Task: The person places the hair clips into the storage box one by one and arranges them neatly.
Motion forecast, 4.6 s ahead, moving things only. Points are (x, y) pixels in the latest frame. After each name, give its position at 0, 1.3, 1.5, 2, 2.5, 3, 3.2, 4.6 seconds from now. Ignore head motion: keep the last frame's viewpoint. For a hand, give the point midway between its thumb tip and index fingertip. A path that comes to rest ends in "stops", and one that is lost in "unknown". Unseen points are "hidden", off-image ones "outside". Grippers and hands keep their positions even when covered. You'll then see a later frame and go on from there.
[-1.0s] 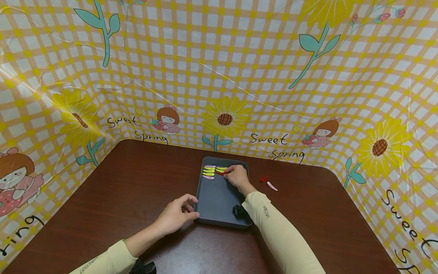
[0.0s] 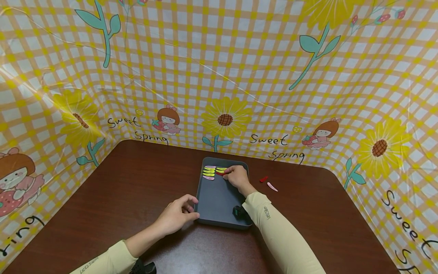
right hand: (235, 174) (248, 167) (254, 168) (266, 169) (276, 172) (280, 177) (281, 179) (278, 183)

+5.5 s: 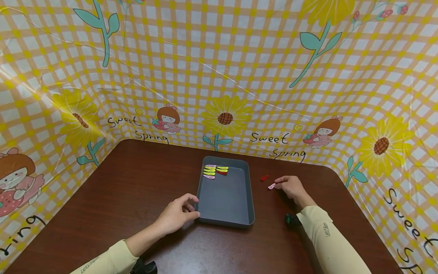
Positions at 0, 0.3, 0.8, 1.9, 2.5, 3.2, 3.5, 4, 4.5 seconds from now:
pink hair clip: (272, 186) (272, 186) (271, 187) (272, 187) (271, 188) (272, 186) (270, 183) (264, 176) (258, 170)
right hand: (285, 184) (284, 183) (284, 183) (284, 188) (285, 188) (285, 186) (284, 183) (279, 176) (273, 171)

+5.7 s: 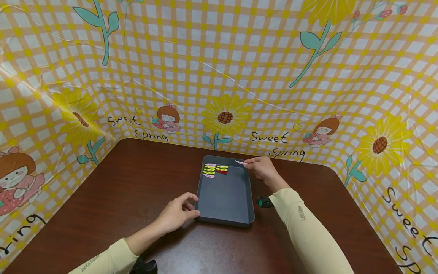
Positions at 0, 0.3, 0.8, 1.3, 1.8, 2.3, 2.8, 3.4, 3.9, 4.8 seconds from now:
pink hair clip: (240, 162) (236, 162) (229, 163) (224, 165) (221, 170) (223, 172) stops
right hand: (255, 164) (251, 163) (244, 164) (239, 166) (236, 170) stops

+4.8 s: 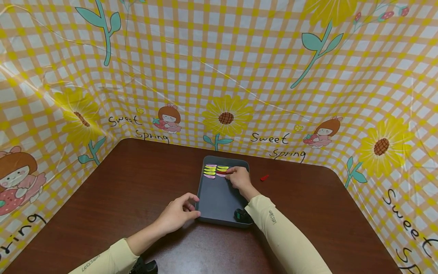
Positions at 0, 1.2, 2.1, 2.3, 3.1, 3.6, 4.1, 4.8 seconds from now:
right hand: (237, 173) (257, 165) (271, 171) (274, 172) (278, 178) (277, 176) (277, 175) (276, 179)

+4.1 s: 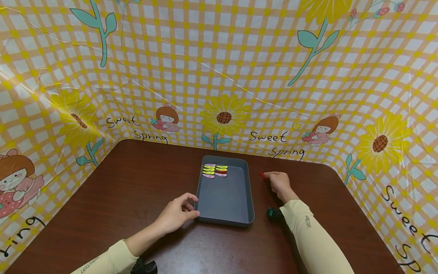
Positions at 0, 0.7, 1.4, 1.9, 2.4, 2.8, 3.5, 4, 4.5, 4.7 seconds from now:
red hair clip: (262, 175) (263, 177) (262, 176) (263, 176) (263, 177) (262, 177) (262, 174) (258, 168) (251, 165) (248, 163)
right hand: (276, 174) (275, 178) (276, 178) (276, 179) (276, 179) (277, 179) (276, 175) (272, 170) (266, 166) (263, 165)

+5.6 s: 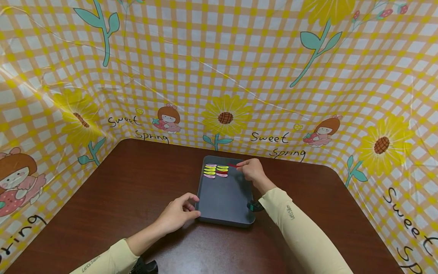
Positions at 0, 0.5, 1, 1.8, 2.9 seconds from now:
red hair clip: (233, 166) (228, 168) (225, 172) (222, 177) hidden
right hand: (248, 167) (243, 169) (239, 173) (237, 178) unknown

